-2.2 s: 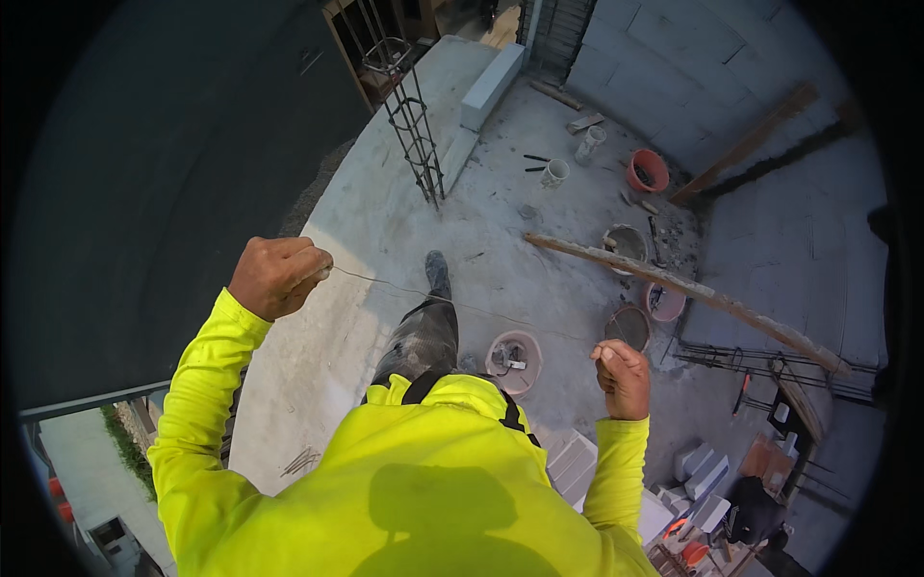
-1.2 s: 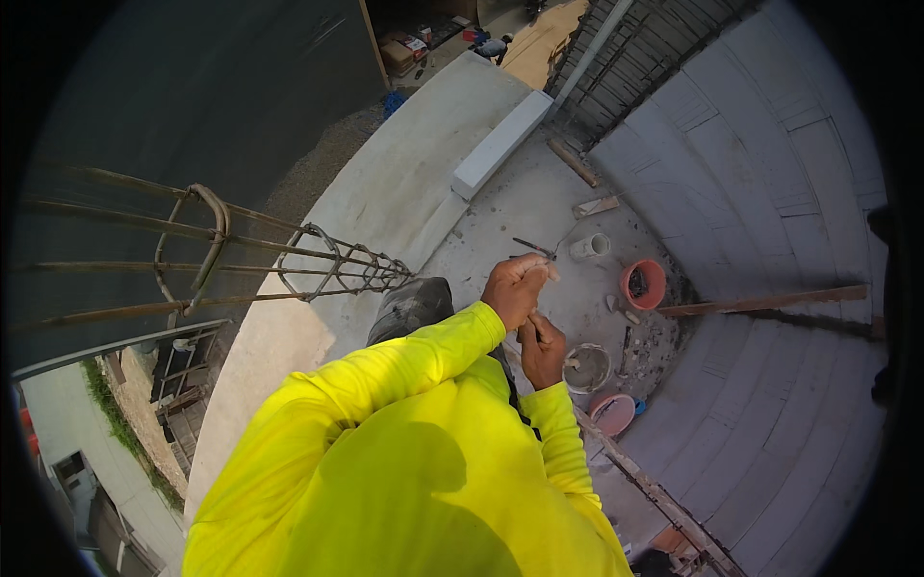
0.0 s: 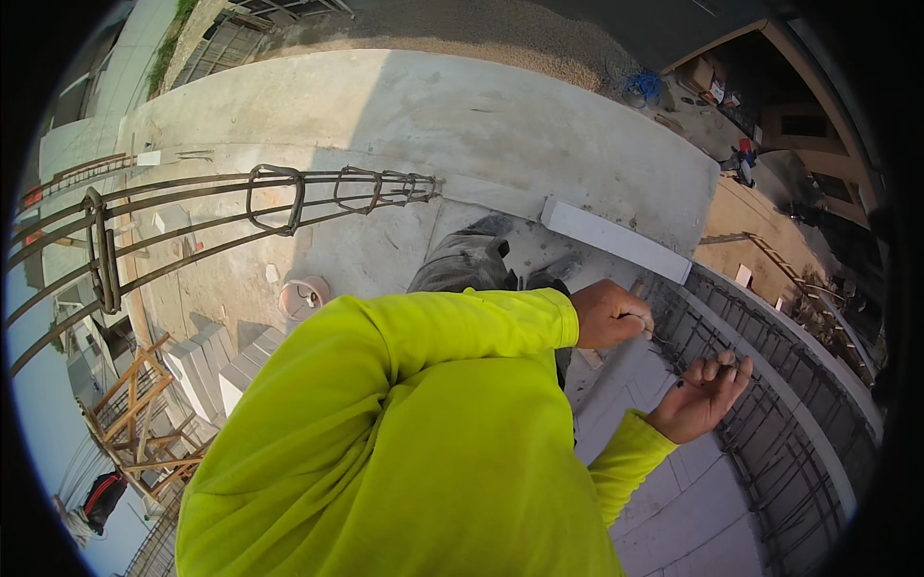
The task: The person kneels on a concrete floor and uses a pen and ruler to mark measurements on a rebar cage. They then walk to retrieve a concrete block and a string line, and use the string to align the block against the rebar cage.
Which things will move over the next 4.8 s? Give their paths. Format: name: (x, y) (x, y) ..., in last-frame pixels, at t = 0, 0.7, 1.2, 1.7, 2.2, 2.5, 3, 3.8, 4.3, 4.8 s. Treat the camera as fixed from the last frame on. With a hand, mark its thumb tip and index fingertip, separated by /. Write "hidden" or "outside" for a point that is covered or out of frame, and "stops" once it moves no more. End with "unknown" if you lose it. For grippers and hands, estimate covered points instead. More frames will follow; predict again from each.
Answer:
thin metal tie wire: (667, 356) (682, 348) (648, 355) (621, 336) (640, 285) (651, 266) (676, 269) (682, 265) (678, 284) (678, 286)
white string line: hidden hidden hidden (578, 361) (596, 345) (612, 331) (614, 311) (614, 295) (627, 293) (618, 282)
left hand: (635, 329)/(642, 334) (643, 336)/(646, 331) (602, 339)/(602, 336) (568, 322)/(576, 322) (615, 285)/(618, 286) (631, 261)/(634, 261) (654, 240)/(655, 244) (671, 218)/(670, 223) (687, 250)/(686, 253) (693, 240)/(690, 244)
right hand: (737, 376)/(744, 355) (755, 352)/(758, 329) (713, 371)/(714, 355) (681, 348)/(679, 337) (673, 282)/(669, 274) (675, 277)/(672, 270) (671, 305)/(672, 304) (669, 298)/(674, 300) (664, 305)/(671, 306) (667, 294)/(665, 293)

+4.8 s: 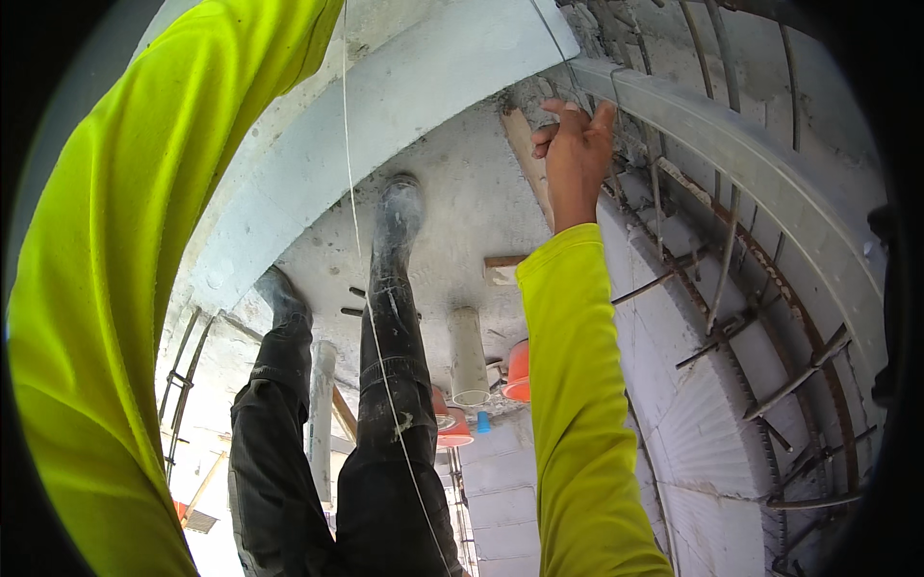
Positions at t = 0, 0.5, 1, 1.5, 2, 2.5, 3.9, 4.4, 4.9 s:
thin metal tie wire: (569, 69) (578, 95) (574, 158) (541, 225) (504, 183) (574, 98) (567, 87) (567, 92) (558, 49)
white string line: (365, 288) (435, 221) (512, 248) (478, 287) (452, 263) (492, 237) (481, 241) (489, 235) hidden
left hand: outside outside (546, 75)/(533, 87) (522, 138)/(510, 160) (501, 104)/(504, 120) (514, 74)/(514, 70) (520, 113)/(527, 103) (526, 109)/(528, 99) (518, 102)/(518, 94)
right hand: (570, 107)/(564, 101) (563, 163)/(535, 189) (507, 275)/(487, 308) (560, 214)/(560, 193) (603, 106)/(594, 108) (585, 125)/(579, 122) (555, 111)/(557, 105) (537, 131)/(540, 116) (557, 47)/(552, 49)

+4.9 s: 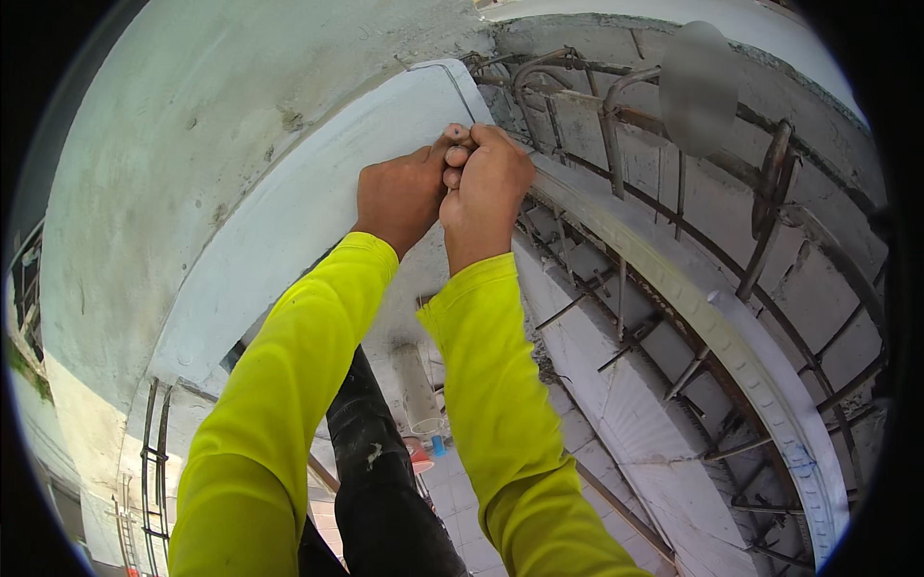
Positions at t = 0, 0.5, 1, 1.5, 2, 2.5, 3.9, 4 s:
thin metal tie wire: (476, 127) (481, 132) (486, 138) (485, 139) (487, 136) (493, 151) (474, 279) (473, 290)
left hand: (442, 174)/(441, 167) (462, 136)/(453, 109) (467, 159)/(449, 135) (458, 175)/(443, 160) (435, 156)/(456, 162) (402, 165)/(422, 168) (472, 172)/(494, 134) (472, 172)/(497, 130)
right hand: (476, 129)/(472, 134) (462, 87)/(448, 72) (440, 105)/(422, 105) (417, 102)/(423, 120) (453, 118)/(452, 135) (479, 77)/(463, 90) (481, 232)/(510, 176) (473, 254)/(509, 184)

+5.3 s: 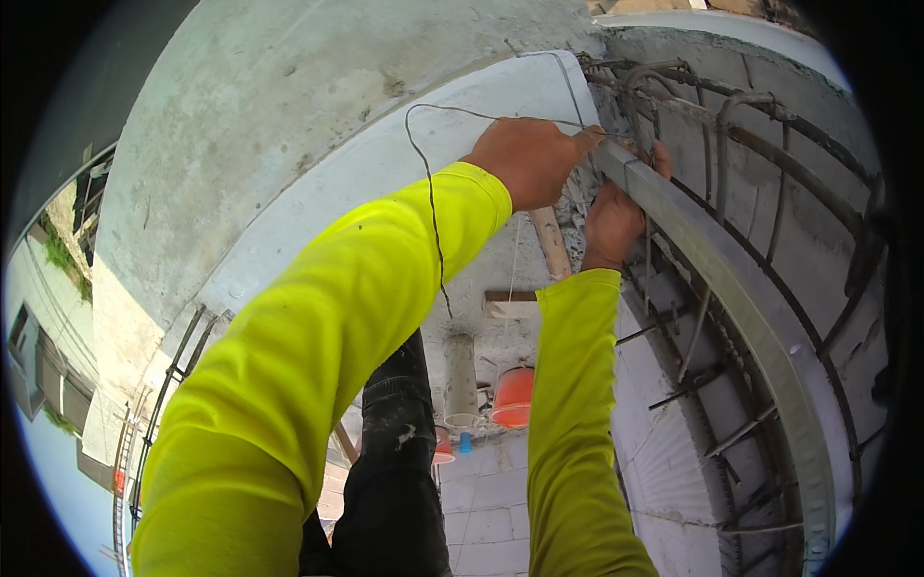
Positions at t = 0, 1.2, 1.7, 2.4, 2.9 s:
thin metal tie wire: (426, 107) (525, 110) (520, 93) (559, 133) (576, 172)
white string line: (513, 274) (511, 256) (509, 243) (501, 259) (494, 289)
right hand: (627, 159)/(656, 143) (641, 163)/(639, 157) (630, 175)/(619, 166) (611, 188)/(604, 185) (618, 193)/(602, 188)

